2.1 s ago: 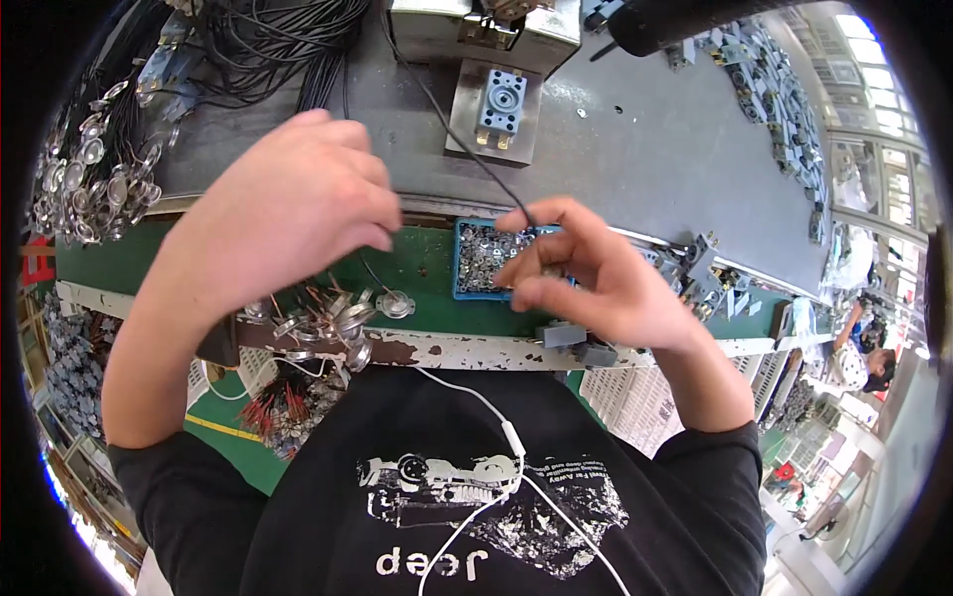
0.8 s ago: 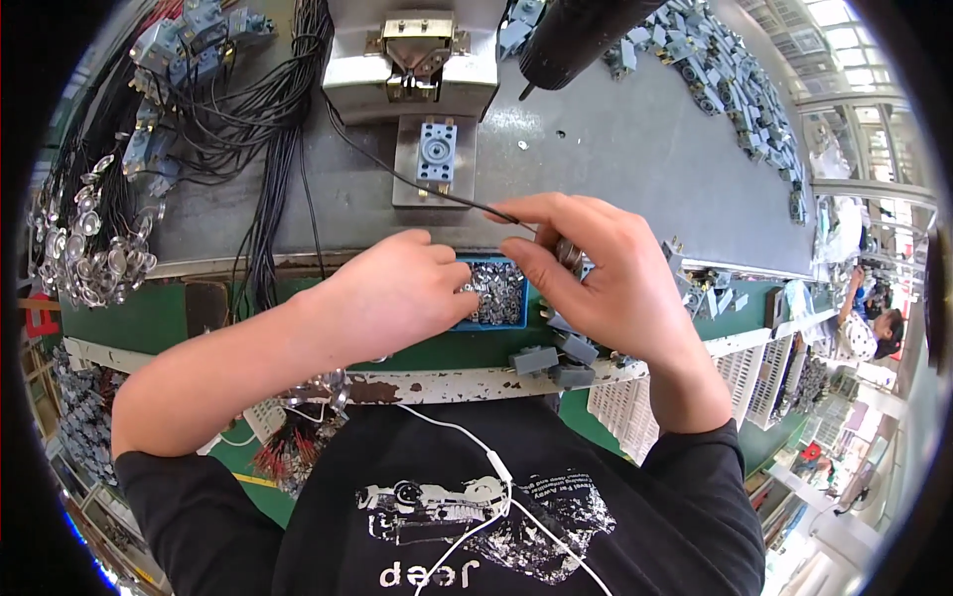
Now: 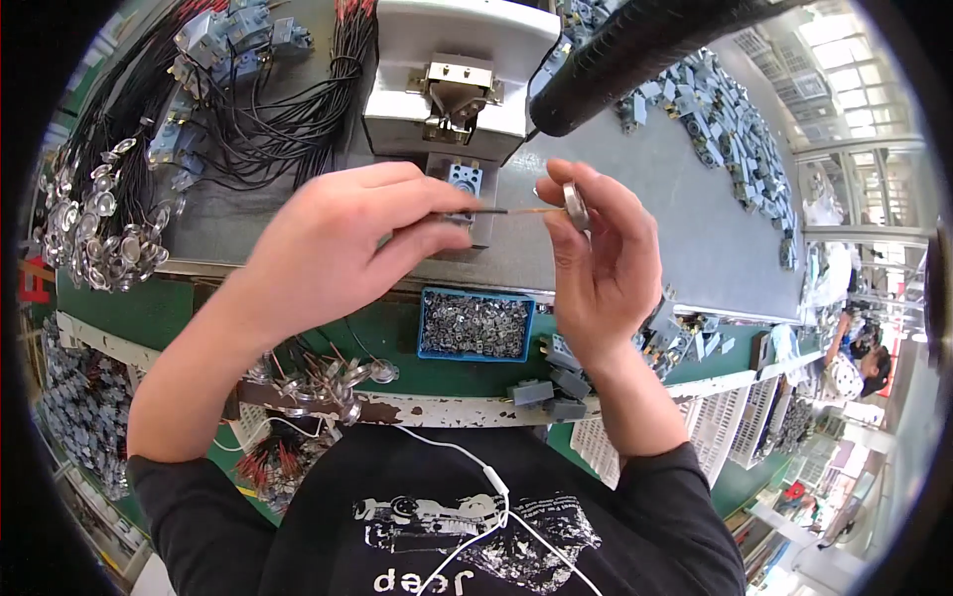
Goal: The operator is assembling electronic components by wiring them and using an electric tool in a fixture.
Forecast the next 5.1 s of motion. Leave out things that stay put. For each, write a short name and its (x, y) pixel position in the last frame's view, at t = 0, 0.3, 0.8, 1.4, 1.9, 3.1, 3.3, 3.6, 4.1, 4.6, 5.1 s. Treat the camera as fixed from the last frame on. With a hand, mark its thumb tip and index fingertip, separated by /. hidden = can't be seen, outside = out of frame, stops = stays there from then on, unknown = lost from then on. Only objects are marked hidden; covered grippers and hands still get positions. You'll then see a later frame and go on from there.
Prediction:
black wire with round metal disc: (573, 207) (492, 256) (511, 255) (464, 271) (464, 203) stops
black electric screwdriver: (655, 37) (655, 37) (655, 37) (655, 37) (655, 37) outside outside outside (617, 26) (567, 28) (581, 57)
left hand: (417, 237)/(443, 212) (406, 243)/(419, 236) (414, 248)/(450, 239) (417, 318)/(432, 307) (433, 222)/(448, 194) (454, 228)/(444, 203) (455, 230)/(444, 204) (455, 232)/(443, 206) (452, 228)/(444, 200) stops
right hand: (532, 227)/(534, 179) (494, 254)/(465, 242) (502, 280)/(492, 218) (464, 305)/(446, 277) (836, 105)/(844, 55) outside outside outside outside outside (444, 6)/outside

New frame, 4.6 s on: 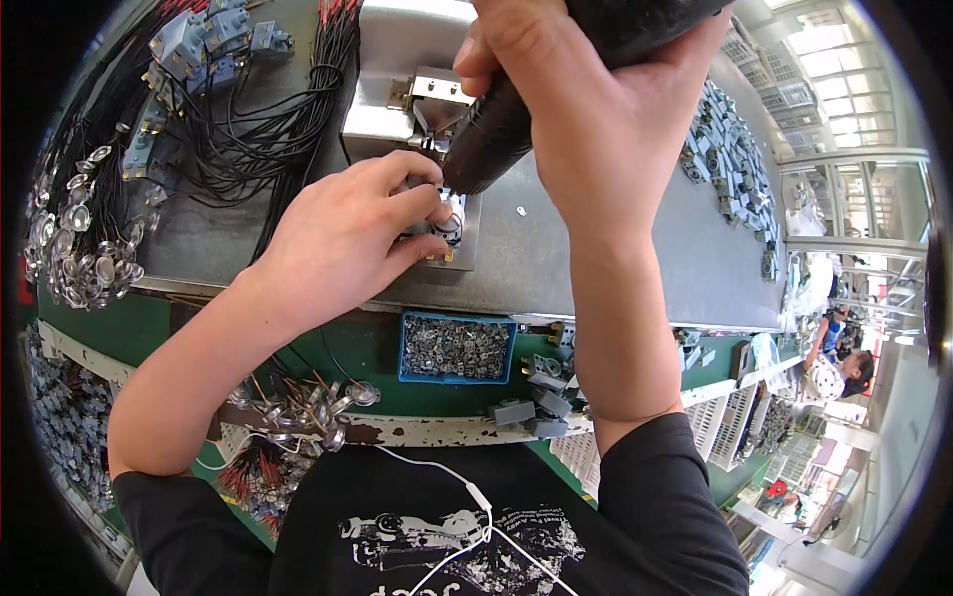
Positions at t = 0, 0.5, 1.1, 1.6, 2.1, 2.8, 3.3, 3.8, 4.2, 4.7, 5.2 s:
black wire with round metal disc: (448, 225) (448, 223) (449, 219) (449, 219) (449, 219) (448, 225) (445, 227) (434, 224) (435, 239) (416, 222) hidden
blue-gray switch housing: (451, 221) (451, 221) (451, 221) (451, 221) (451, 221) (451, 221) (451, 221) (451, 221) (451, 221) (428, 230) hidden
black electric screwdriver: (573, 45) (585, 81) (579, 123) (592, 65) (504, 25) (708, 182) (689, 149) (654, 118) (664, 134) (659, 85) (659, 85)
left hand: (434, 243)/(429, 214) (432, 245)/(424, 217) (431, 334)/(442, 322) (426, 363)/(432, 354) (443, 358)/(449, 350) (434, 247)/(432, 228) (434, 245)/(438, 208) (432, 243)/(439, 194) (434, 250)/(444, 203) (373, 239)/(420, 198) (210, 61)/(220, 47)
right hand: outside (440, 15)/outside (592, 59)/(637, 33) outside unknown

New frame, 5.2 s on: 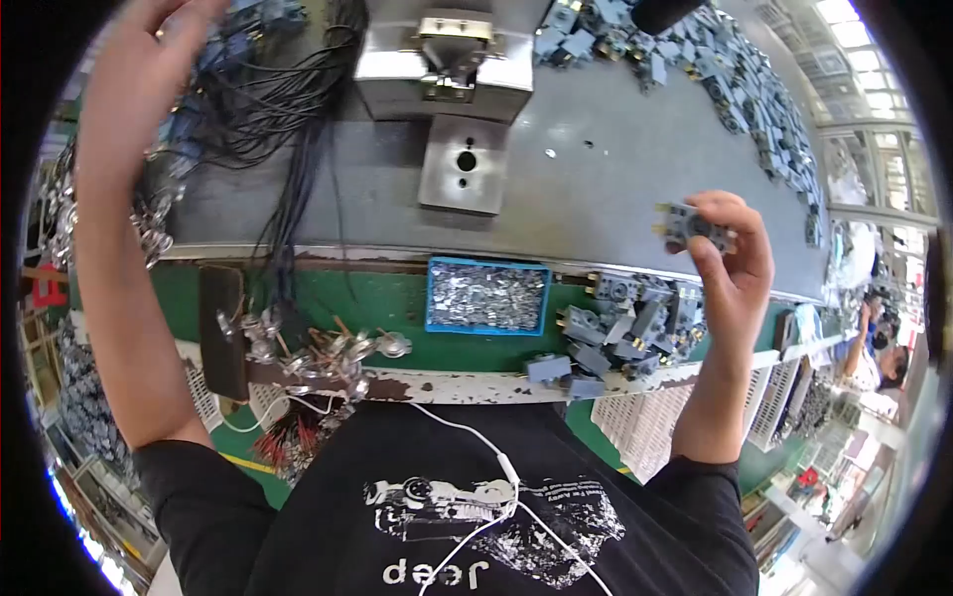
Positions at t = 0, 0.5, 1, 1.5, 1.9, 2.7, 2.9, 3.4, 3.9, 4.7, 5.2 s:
blue-gray switch housing: (695, 229) (474, 158) (464, 163) (459, 161) (467, 155) stops
black wire with round metal disc: (393, 344) (464, 343) (475, 342) (483, 332) (494, 331) (529, 181) (518, 181) (520, 202) (519, 229) (474, 211) (465, 165)
left hand: (225, 33)/(234, 22) (358, 266)/(359, 253) (382, 291)/(381, 274) (386, 288)/(391, 269) (393, 283)/(404, 263) (411, 206)/(441, 180) (418, 205)/(432, 178) (437, 226)/(439, 205) (421, 221)/(450, 219) (431, 237)/(450, 197) (440, 182)/(442, 157)
right hand: (671, 243)/(687, 203) (489, 178)/(475, 139) (509, 178)/(455, 149) (467, 190)/(462, 133) (483, 230)/(471, 158) (523, 194)/(519, 140) (520, 180)/(504, 138) (551, 165)/(521, 144) (509, 255)/(486, 207) (504, 215)/(495, 143) outside

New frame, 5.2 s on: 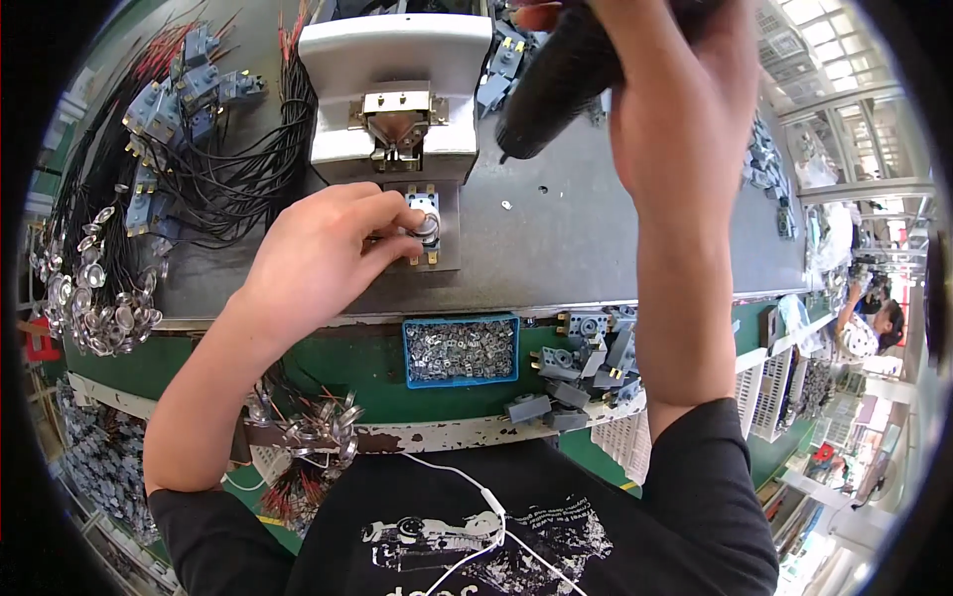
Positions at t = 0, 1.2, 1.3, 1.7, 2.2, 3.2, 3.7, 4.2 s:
black electric screwdriver: (588, 52) (590, 5) (572, 10) (562, 17) (512, 20) (489, 26) (530, 24) (567, 85)
black wire with round metal disc: (426, 228) (432, 226) (434, 225) (432, 227) (431, 227) (435, 226) (435, 231) (441, 210)
left hand: (403, 250)/(402, 225) (415, 251)/(411, 228) (419, 250)/(415, 226) (413, 250)/(412, 225) (415, 249)/(411, 226) (414, 247)/(412, 223) (418, 256)/(412, 228) (431, 325)/(450, 304)
right hand: outside outside outside outside outside (324, 24)/outside (336, 80)/outside (581, 24)/outside

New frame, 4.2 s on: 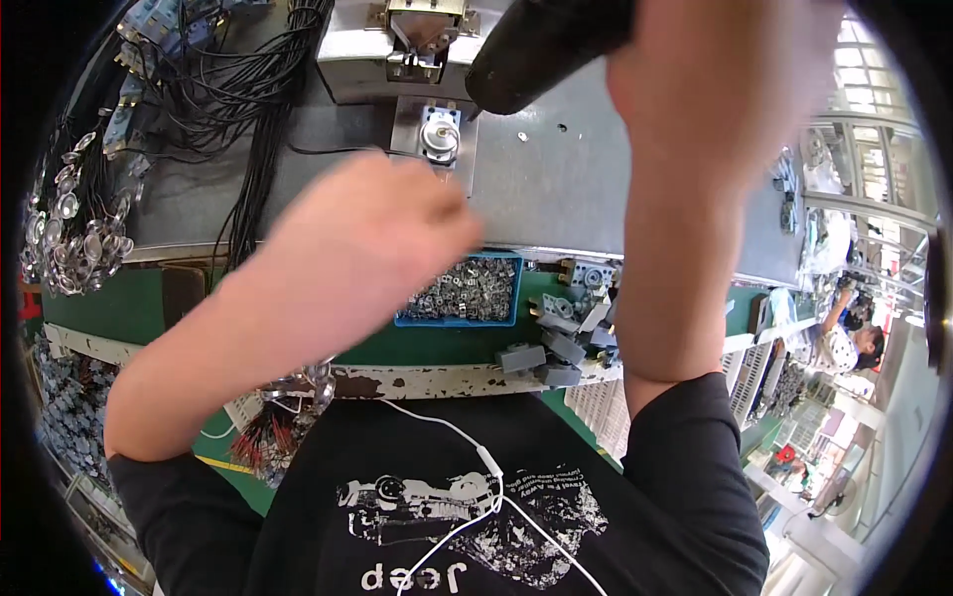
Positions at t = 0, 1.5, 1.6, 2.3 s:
black electric screwdriver: (588, 27) outside outside outside
black wire with round metal disc: (439, 137) (432, 148) (437, 151) (428, 162)
left hand: (418, 262)/(442, 239) (404, 185)/(412, 171) (404, 179)/(409, 165) (418, 180)/(410, 142)

